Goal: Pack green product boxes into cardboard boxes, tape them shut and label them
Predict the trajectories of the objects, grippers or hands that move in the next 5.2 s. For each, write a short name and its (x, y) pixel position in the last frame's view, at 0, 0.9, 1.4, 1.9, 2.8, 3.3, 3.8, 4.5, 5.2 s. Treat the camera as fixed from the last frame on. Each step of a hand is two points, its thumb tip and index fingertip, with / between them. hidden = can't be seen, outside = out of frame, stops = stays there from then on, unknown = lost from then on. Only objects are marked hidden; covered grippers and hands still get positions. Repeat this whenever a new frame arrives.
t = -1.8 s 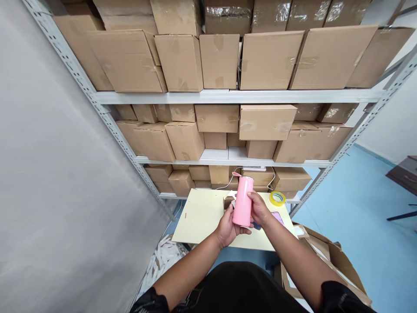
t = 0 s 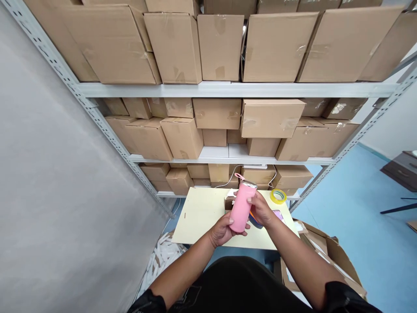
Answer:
pink tumbler bottle: (242, 207) (239, 202) (239, 206) (235, 204) (205, 200) (212, 194) (228, 187) (235, 191) (232, 203)
left hand: (235, 219)/(243, 210) (242, 218)/(241, 200) (242, 220)/(241, 204) (233, 211)/(239, 208) (210, 209)/(206, 200) (213, 205)/(217, 195) unknown
right hand: (245, 198)/(241, 192) (236, 199)/(243, 187) (236, 199)/(242, 188) (234, 198)/(233, 194) (228, 201)/(229, 197) (220, 197)/(228, 186) (225, 194)/(231, 178) (235, 194)/(239, 184) (231, 209)/(232, 197)

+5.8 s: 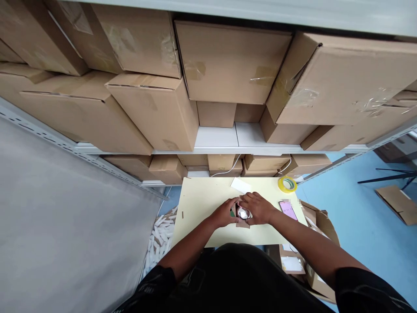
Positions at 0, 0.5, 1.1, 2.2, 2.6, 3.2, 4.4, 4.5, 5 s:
green product box: (237, 214) (238, 214) (236, 212) (242, 208) (242, 209) (241, 208) (217, 205) (217, 206) (213, 207)
left hand: (241, 223)/(240, 198) (241, 224)/(240, 198) (241, 220)/(238, 196) (237, 211)/(240, 196) (239, 208)/(241, 205) (240, 220)/(240, 204) (210, 204)/(203, 199) (207, 204)/(201, 199) (204, 206)/(198, 199)
right hand: (247, 221)/(240, 207) (248, 222)/(238, 205) (243, 213)/(239, 204) (247, 213)/(248, 208) (247, 212)/(247, 208) (246, 211)/(247, 208) (238, 221)/(238, 220) (236, 215)/(236, 214) (232, 216)/(232, 216)

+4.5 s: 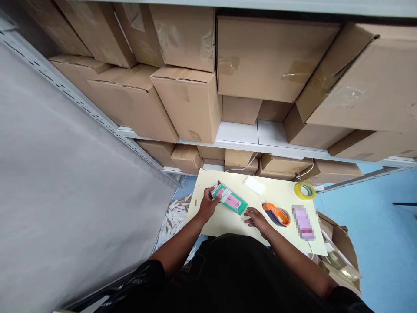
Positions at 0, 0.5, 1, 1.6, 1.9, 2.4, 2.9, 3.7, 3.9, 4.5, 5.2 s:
green product box: (229, 199) (226, 198) (226, 198) (219, 194) (207, 181) (205, 172) stops
left hand: (220, 195)/(214, 190) (217, 196)/(212, 189) (213, 194)/(209, 189) (204, 191)/(200, 185) (202, 182)/(197, 172) (200, 176)/(202, 165) (200, 176)/(201, 160) (209, 244)/(207, 240) (217, 266)/(214, 262) outside unknown
right hand: (246, 211)/(246, 210) (242, 211)/(242, 212) (238, 207)/(238, 201) (232, 207)/(234, 200) (233, 210)/(234, 208) (236, 218)/(236, 217) (233, 218)/(234, 218) (240, 223)/(240, 222) (240, 230)/(240, 230) outside outside

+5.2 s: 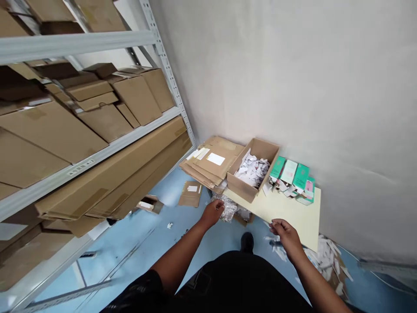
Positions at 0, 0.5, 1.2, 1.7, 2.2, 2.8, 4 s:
brown cardboard box with white label: (215, 157) (215, 157) (217, 157) (210, 135) (295, 180) outside hidden
left hand: (224, 207)/(224, 206) (206, 173)/(205, 172) (199, 159)/(197, 158) (192, 133)/(188, 133) (251, 158)/(239, 149) outside unknown
right hand: (273, 223)/(271, 222) (252, 172)/(251, 176) (222, 167)/(224, 171) (229, 176)/(231, 178) (307, 233)/(309, 215) outside unknown

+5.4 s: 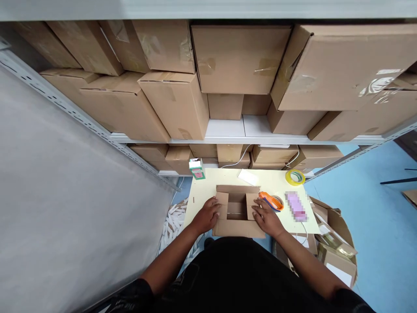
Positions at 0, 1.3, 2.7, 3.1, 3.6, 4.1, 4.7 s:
brown cardboard box with white label: (237, 211) (241, 215) (239, 214) (231, 222) (225, 223) (225, 223) (233, 220)
orange and blue tape dispenser: (271, 202) (271, 202) (271, 196) (243, 197) (236, 202) (239, 208) (236, 209)
left hand: (218, 215)/(222, 206) (223, 213)/(228, 206) (228, 216)/(231, 206) (226, 210)/(229, 207) (222, 194)/(223, 195) (206, 205)/(208, 207) (217, 211)/(217, 199)
right hand: (254, 214)/(251, 208) (255, 220)/(262, 203) (271, 202)/(273, 202) (246, 205)/(248, 203) (237, 205)/(243, 206) (239, 210)/(244, 208) (237, 212)/(241, 208)

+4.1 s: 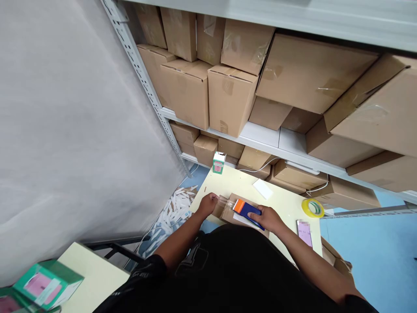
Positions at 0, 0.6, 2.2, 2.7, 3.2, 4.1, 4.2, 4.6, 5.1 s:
brown cardboard box with white label: (233, 216) (244, 220) (266, 219) (264, 217) (262, 216) (249, 207) (249, 207) (251, 210) (250, 211)
orange and blue tape dispenser: (248, 212) (245, 213) (287, 231) (289, 225) (283, 216) (284, 220) stops
left hand: (217, 197)/(218, 199) (225, 207)/(228, 195) (235, 217)/(237, 196) (235, 210)/(237, 196) (234, 200)/(230, 195) (224, 214)/(226, 200) (223, 207)/(224, 200) (233, 202)/(229, 197) (225, 216)/(225, 206)
right hand: (248, 213)/(253, 215) (246, 215)/(249, 213) (285, 232)/(290, 234) (290, 224)/(291, 232) (278, 222)/(278, 219) (259, 234)/(259, 222) (262, 230)/(262, 220) (259, 212)/(259, 210) (258, 232)/(261, 221)

